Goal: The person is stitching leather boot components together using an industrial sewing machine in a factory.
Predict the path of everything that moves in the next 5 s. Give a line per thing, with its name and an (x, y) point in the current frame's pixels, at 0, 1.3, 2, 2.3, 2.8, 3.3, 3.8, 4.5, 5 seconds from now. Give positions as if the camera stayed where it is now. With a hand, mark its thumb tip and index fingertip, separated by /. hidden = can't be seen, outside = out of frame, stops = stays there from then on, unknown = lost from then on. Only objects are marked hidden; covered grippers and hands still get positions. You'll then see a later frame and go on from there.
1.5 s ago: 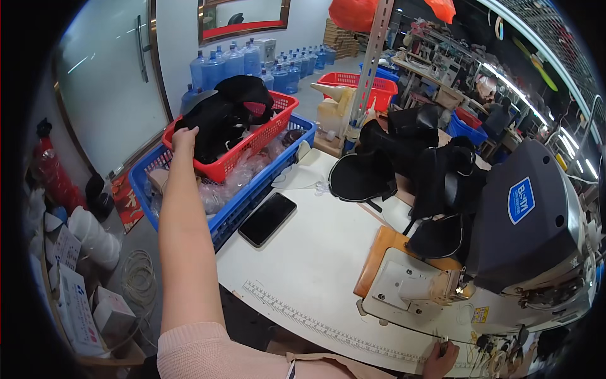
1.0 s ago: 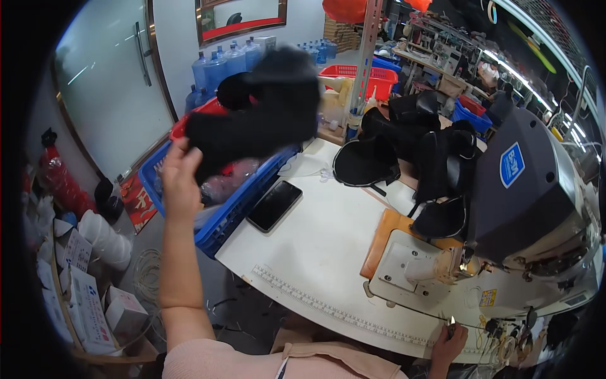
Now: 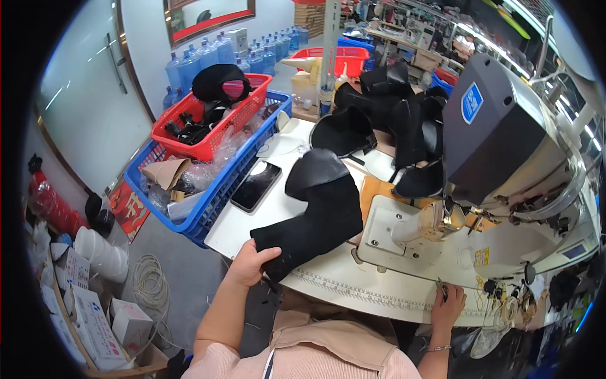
black boot upper: (317, 218) (326, 238) (331, 236) (331, 239) (332, 238) (325, 237) (316, 237) (375, 241) (359, 237)
bundle of thin black straps: (213, 116) (213, 116) (213, 116) (213, 116) (213, 116) (213, 116) (213, 116) (213, 116) (214, 133)
yellow-handled thread snips: (442, 290) (428, 330) stops
left hand: (279, 251)/(282, 236) (306, 298)/(313, 273) (302, 288)/(325, 284) (303, 291)/(326, 288) (312, 301)/(320, 304) (317, 303)/(326, 313) (320, 305)/(333, 309) (284, 287)/(295, 272) (211, 148)/(211, 142)
right hand: (440, 292)/(447, 286) (343, 286)/(354, 262) (345, 290)/(370, 268) (326, 318)/(335, 305) (328, 319)/(329, 315) (327, 317)/(327, 312) (334, 299)/(335, 297) (382, 283)/(383, 281) (377, 282)/(378, 278)

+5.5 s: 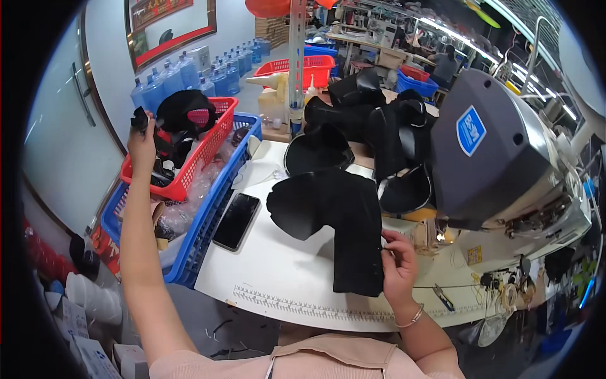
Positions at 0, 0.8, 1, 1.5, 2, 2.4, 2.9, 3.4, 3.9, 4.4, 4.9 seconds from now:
black boot upper: (346, 218) (325, 222) (325, 222) (325, 222) (326, 220) (328, 259) (348, 253) (369, 269) (370, 257) (368, 265) (348, 259)
bundle of thin black straps: (141, 123) (264, 240) (265, 249) (257, 244) (258, 254) (258, 254) (258, 254) (258, 254) (258, 254) (266, 246) (263, 226)
left hand: (152, 120)/(147, 115) (263, 217)/(266, 212) (261, 226)/(269, 219) (262, 227)/(252, 210) (345, 308)/(320, 273) (295, 271)/(330, 223) (345, 321)/(337, 293) (371, 321)/(367, 279) (358, 313)/(359, 271) (273, 237)/(267, 221) (265, 211)/(264, 201)

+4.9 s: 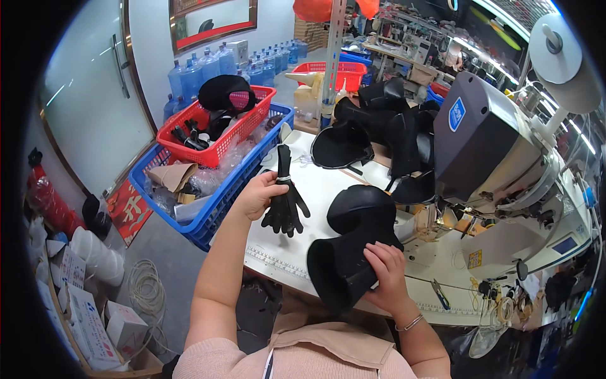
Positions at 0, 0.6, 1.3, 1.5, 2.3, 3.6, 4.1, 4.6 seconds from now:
black boot upper: (355, 242) (361, 193) (339, 201) stops
bundle of thin black straps: (284, 194) (298, 218) (351, 252) (355, 263) (340, 274) (341, 244) stops
bundle of black buckle straps: (190, 135) (190, 135) (190, 135) (195, 142) (184, 100) (442, 273) (434, 277) (430, 275)
left hand: (286, 187)/(287, 179) (296, 206)/(307, 197) (282, 178)/(283, 164) (197, 129)/(193, 132) (176, 98)/(182, 96) (408, 301)/(419, 275) unknown
right hand: (362, 277)/(369, 251) (374, 200)/(404, 182) (353, 253)/(356, 243) (361, 261)/(361, 253) (348, 269)/(348, 259) (434, 267)/(435, 256) (428, 275)/(434, 262) (431, 274)/(435, 266)

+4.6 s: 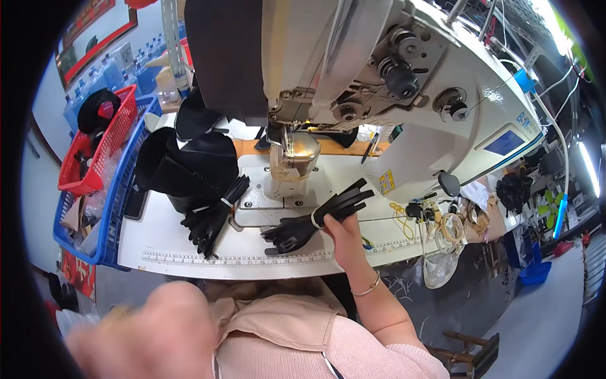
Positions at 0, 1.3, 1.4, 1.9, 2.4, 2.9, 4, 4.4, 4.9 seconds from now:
black boot upper: (187, 169) (187, 169) (187, 169) (187, 169) (187, 169) (157, 125) (282, 254) (283, 253) (271, 276)
bundle of thin black straps: (215, 217) (215, 217) (215, 217) (215, 217) (215, 217) (221, 222) (206, 153) stops
bundle of black buckle straps: (316, 220) (286, 238) (287, 237) (304, 232) (148, 220) (143, 235) stops
right hand: (330, 215)/(334, 204) (362, 232)/(366, 226) (344, 237)/(347, 232) (310, 243)/(317, 239) (241, 215)/(243, 189) (185, 187)/(180, 170) (267, 258)/(283, 252) (274, 261)/(287, 267) (256, 250)/(258, 208)

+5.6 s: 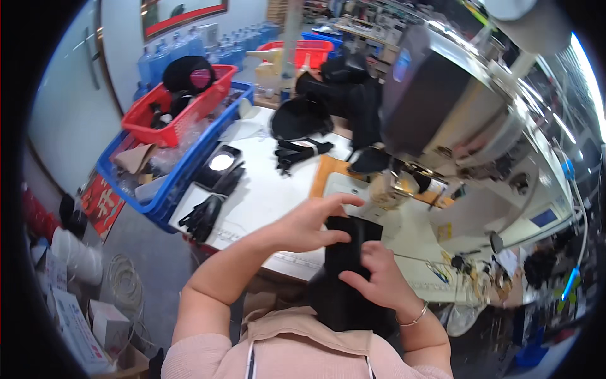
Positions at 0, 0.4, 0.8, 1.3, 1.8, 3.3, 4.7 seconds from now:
black boot upper: (348, 275) (358, 274) (342, 254) (357, 258) (346, 259) (349, 258) (338, 233)
bundle of thin black straps: (299, 153) (299, 153) (299, 153) (299, 153) (297, 150) (295, 187) (304, 189)
bundle of black buckle straps: (212, 205) (212, 205) (233, 196) (252, 191) (223, 183) stops
left hand: (344, 237)/(362, 201) (280, 205)/(274, 184) (242, 187)/(242, 180) (264, 188)/(254, 178) (316, 149)/(316, 140) (306, 194)/(313, 180) (315, 186)/(311, 187)
right hand: (345, 275)/(353, 260) (363, 249)/(372, 255) (341, 225)/(334, 226) (360, 225)/(353, 226) (344, 225)/(347, 231) (393, 232)/(399, 234) (351, 208)/(344, 203)

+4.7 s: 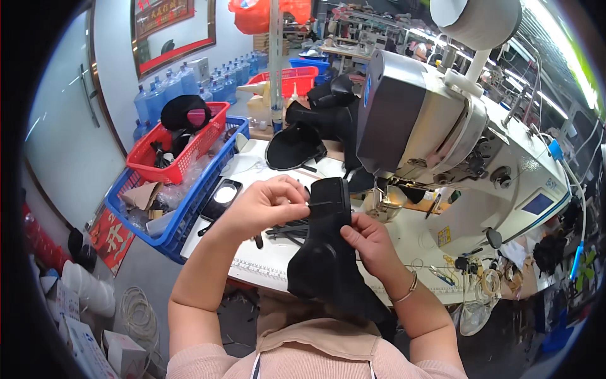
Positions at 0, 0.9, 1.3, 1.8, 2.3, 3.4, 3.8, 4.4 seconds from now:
black boot upper: (329, 251) (346, 276) (347, 278) (346, 282) (344, 274) (348, 236) stops
single thin black strap: (317, 204) (346, 250) (347, 252) (328, 264) (332, 254) (351, 204) stops
left hand: (305, 211)/(302, 212) (334, 255)/(326, 251) (335, 257)/(336, 248) (348, 261)/(340, 248) (343, 246)/(344, 237) (371, 168)/(380, 169) (374, 198)/(386, 172) (375, 197)/(389, 171)
right hand: (342, 227)/(335, 223) (353, 269)/(348, 250) (353, 259)/(352, 256) (356, 261)/(357, 262) (353, 248)/(352, 248) (377, 217)/(369, 220) stops

